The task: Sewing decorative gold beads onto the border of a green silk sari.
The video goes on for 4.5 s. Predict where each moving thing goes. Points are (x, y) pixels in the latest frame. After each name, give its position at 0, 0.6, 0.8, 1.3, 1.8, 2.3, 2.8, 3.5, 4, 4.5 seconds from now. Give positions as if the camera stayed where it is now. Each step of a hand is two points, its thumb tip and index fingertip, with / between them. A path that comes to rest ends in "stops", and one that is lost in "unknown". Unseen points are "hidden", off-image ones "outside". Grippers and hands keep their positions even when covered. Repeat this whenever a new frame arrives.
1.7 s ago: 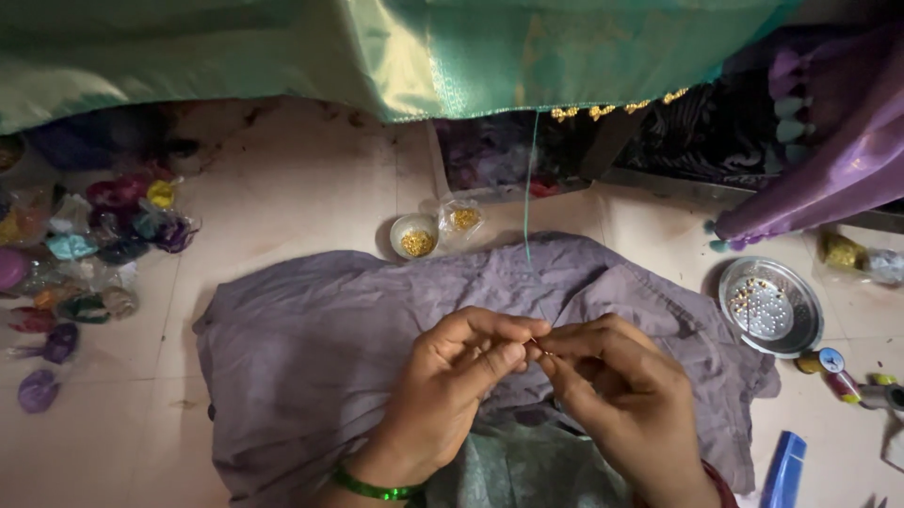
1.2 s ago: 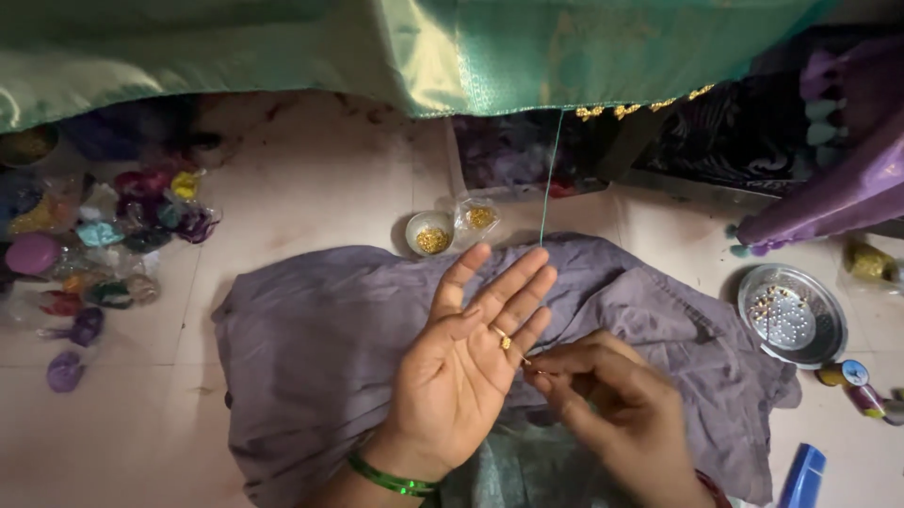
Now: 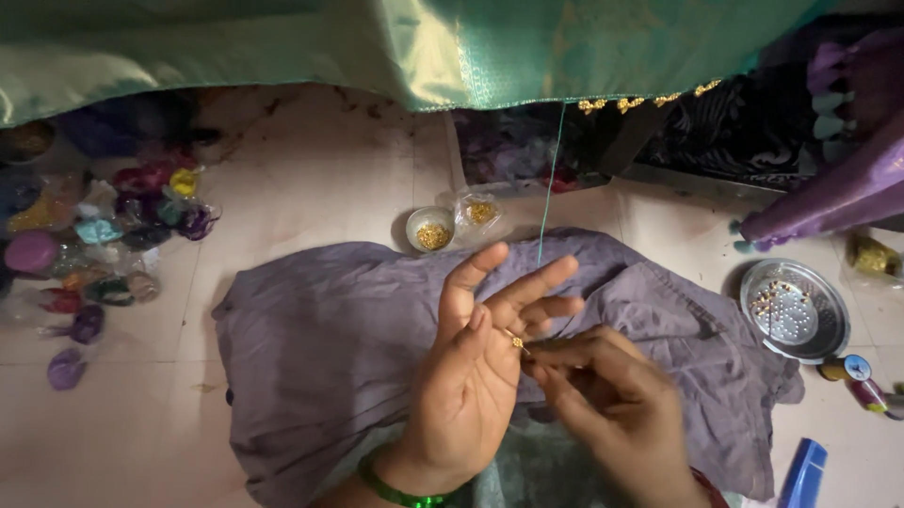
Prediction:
green silk sari: (410, 40) (410, 40) (410, 40) outside outside outside outside outside stops
needle with green thread: (525, 353) (653, 295) (654, 254) (571, 213) (576, 212) (571, 200) (639, 191) (571, 288) (526, 276) (502, 411)
small gold bead cluster: (521, 347) (658, 290) (658, 249) (575, 203) (578, 204) (574, 191) (569, 191) hidden hidden (573, 183)
left hand: (479, 311)/(506, 252) (439, 218)/(422, 192) (535, 177)/(541, 174) (546, 203)/(549, 211) (560, 205)/(557, 216) (557, 185)/(575, 194) (554, 188)/(574, 191) (530, 242)/(531, 232) (530, 285)/(521, 273) (572, 200)/(572, 191)
right hand: (548, 383)/(545, 366) (659, 310)/(649, 276) (662, 269)/(653, 246) (579, 221)/(567, 197) (579, 222)/(570, 199) (575, 219)/(582, 209) (658, 189)/(677, 173) (591, 300)/(583, 291) (543, 288)/(527, 256) (504, 413)/(505, 411)

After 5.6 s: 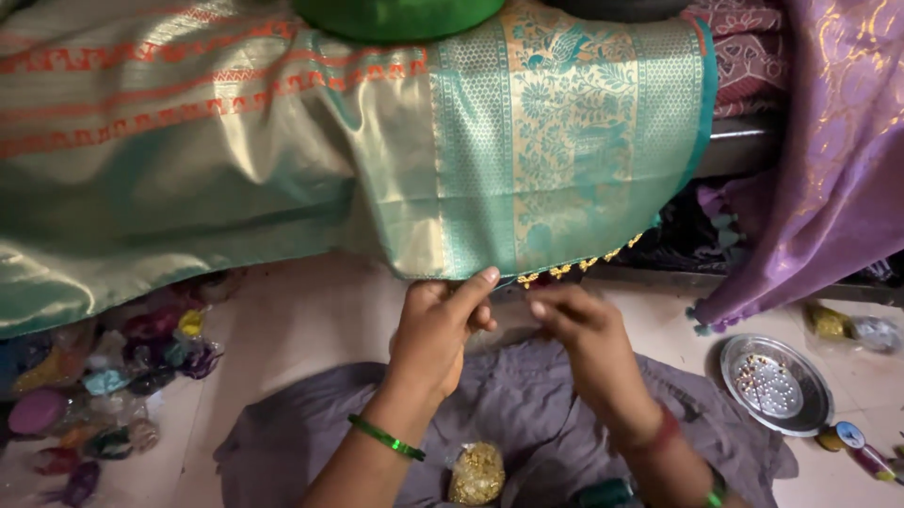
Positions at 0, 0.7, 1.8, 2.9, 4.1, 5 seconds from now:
green silk sari: (374, 152) (365, 156) (358, 169) (365, 153) (395, 206) (395, 206)
needle with green thread: (533, 301) (515, 295) (549, 347) (520, 453) (533, 440) (526, 412)
left hand: (490, 276)/(492, 285) (499, 289)/(508, 292) (495, 304)/(502, 302) (496, 278)/(501, 281) (472, 316)/(467, 327) (442, 341)/(449, 349)
right hand: (538, 311)/(531, 300) (518, 299)/(516, 289) (559, 341)/(553, 336) (525, 456)/(524, 454) (549, 442)/(544, 434) (541, 408)/(537, 401)

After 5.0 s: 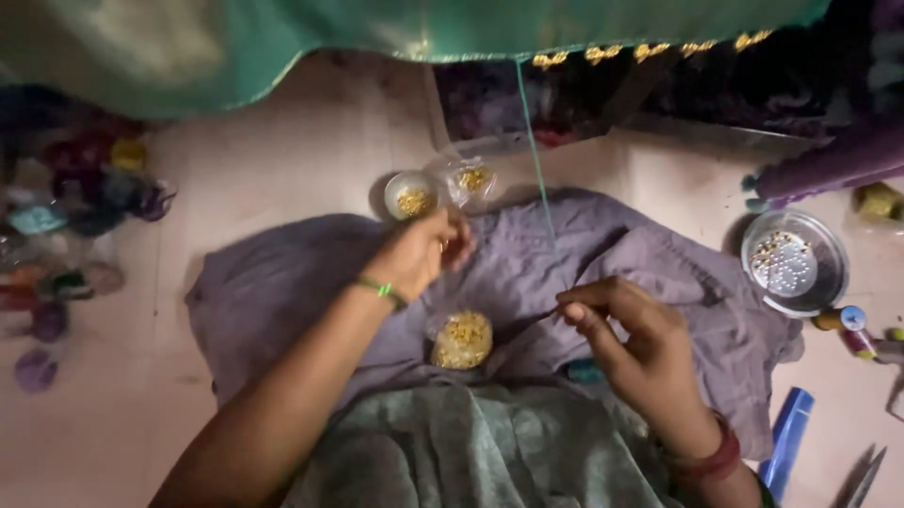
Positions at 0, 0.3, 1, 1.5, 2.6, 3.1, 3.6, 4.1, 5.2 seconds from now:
needle with green thread: (551, 310) (548, 303) (552, 301) (543, 309) (541, 318) (542, 316) (525, 326) (529, 320) (525, 329)
small gold bead cluster: hidden hidden hidden (481, 294) (525, 303) (541, 312) (527, 326) (530, 318) (527, 331)
left hand: (456, 221)/(463, 230) (449, 323)/(443, 325) (449, 315)/(445, 317) (466, 291)/(472, 290) (507, 296)/(516, 288) (504, 302)/(525, 291) (422, 249)/(465, 291) (429, 257)/(481, 298) (456, 274)/(502, 284)
right hand: (570, 308)/(566, 300) (563, 302)/(557, 296) (566, 302)/(561, 295) (563, 315)/(548, 297) (561, 340)/(561, 329) (557, 335)/(554, 319) (545, 352)/(545, 341) (548, 346)/(545, 336) (543, 357)/(549, 346)

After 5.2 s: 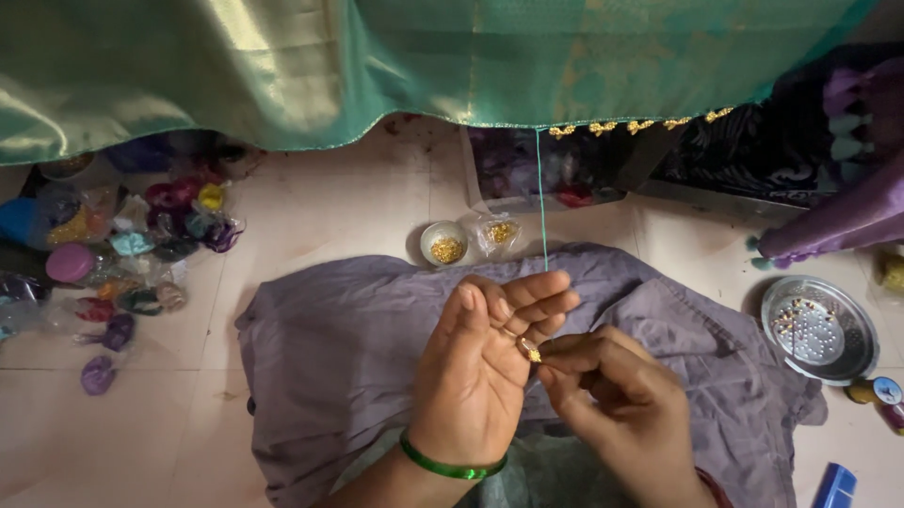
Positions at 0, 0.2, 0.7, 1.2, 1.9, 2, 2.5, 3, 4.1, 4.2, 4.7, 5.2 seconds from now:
needle with green thread: (531, 353) (532, 350) (535, 352) (534, 346) (543, 327) (541, 325) (542, 331) (512, 350) stops
small gold bead cluster: (533, 354) (533, 352) (535, 350) (533, 344) (541, 324) (539, 323) (541, 329) (516, 351) stops
left hand: (466, 293)/(507, 303) (462, 298)/(505, 312) (476, 306)/(515, 329) (465, 306)/(505, 327) (304, 300)/(310, 303) (339, 320)/(336, 317) (403, 357)/(409, 350) (466, 332)/(480, 317) (491, 330)/(491, 316) (491, 331)/(491, 317) (495, 333)/(497, 319) (485, 334)/(497, 303)
right hand: (548, 380)/(553, 370) (549, 378)/(555, 373) (550, 375)/(553, 368) (548, 368)/(547, 359) (554, 342)/(548, 336) (554, 341)/(546, 334) (554, 344)/(553, 336) (532, 371)/(527, 363) (532, 380)/(535, 372) stops

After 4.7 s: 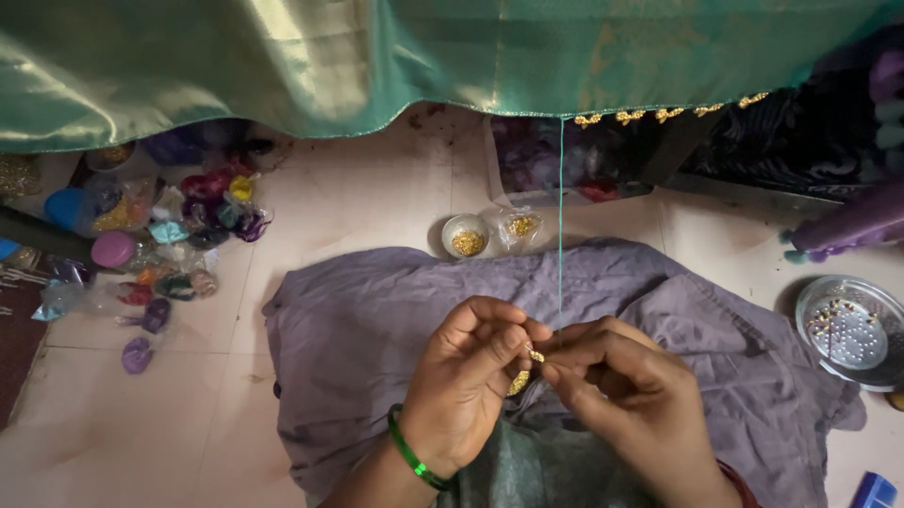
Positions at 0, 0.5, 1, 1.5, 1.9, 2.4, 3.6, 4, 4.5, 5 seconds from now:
needle with green thread: (537, 357) (535, 353) (539, 348) (539, 349) (540, 348) (542, 356) (595, 306) (583, 281) (573, 258) (561, 259)
small gold bead cluster: (537, 356) (534, 352) (536, 343) (536, 345) (537, 344) (537, 351) hidden (538, 195) (549, 226) (559, 254)
left hand: (513, 331)/(515, 317) (502, 332)/(515, 301) (510, 328)/(523, 298) (508, 330)/(518, 298) (513, 338)/(518, 304) (517, 348)/(520, 306) (541, 311)/(552, 289) (530, 212)/(539, 188) (521, 203)/(509, 217) (546, 247)/(548, 247)
right hand: (555, 380)/(552, 367) (556, 378)/(552, 367) (557, 372)/(552, 358) (555, 375)/(550, 361) (557, 374)/(552, 358) (561, 380)/(561, 375) (605, 326)/(607, 312) (669, 213)/(667, 203) (581, 269)/(576, 256) (568, 257)/(566, 244)

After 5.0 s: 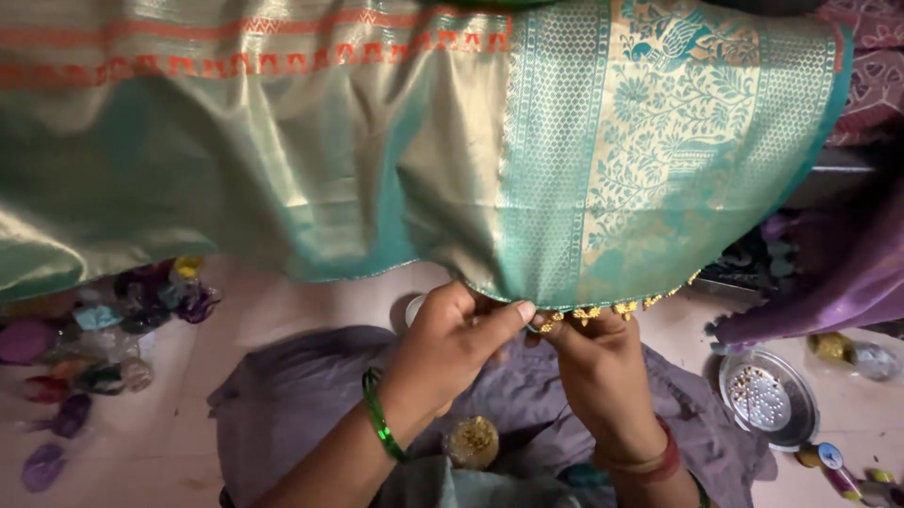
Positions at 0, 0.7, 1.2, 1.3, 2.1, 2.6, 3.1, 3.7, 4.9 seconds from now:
needle with green thread: (537, 320) (527, 318) (523, 320) (526, 318) (526, 360) (520, 338) (492, 423) (486, 464) (516, 307)
small gold bead cluster: (551, 323) (551, 323) (551, 323) (551, 323) (551, 323) (551, 323) (551, 323) (528, 303) (542, 307)
left hand: (526, 311)/(526, 311) (509, 312)/(510, 299) (507, 313)/(512, 299) (509, 312)/(516, 296) (511, 312)/(517, 308) (510, 367)/(509, 356) (513, 318)/(506, 310) (514, 309)/(524, 308) (498, 303)/(497, 294)
right hand: (543, 319)/(541, 307) (534, 320)/(532, 304) (530, 324)/(529, 304) (531, 322)/(530, 303) (542, 362)/(532, 355) (536, 350)/(522, 305) (504, 431)/(495, 434) (492, 467)/(488, 471) (519, 309)/(516, 306)

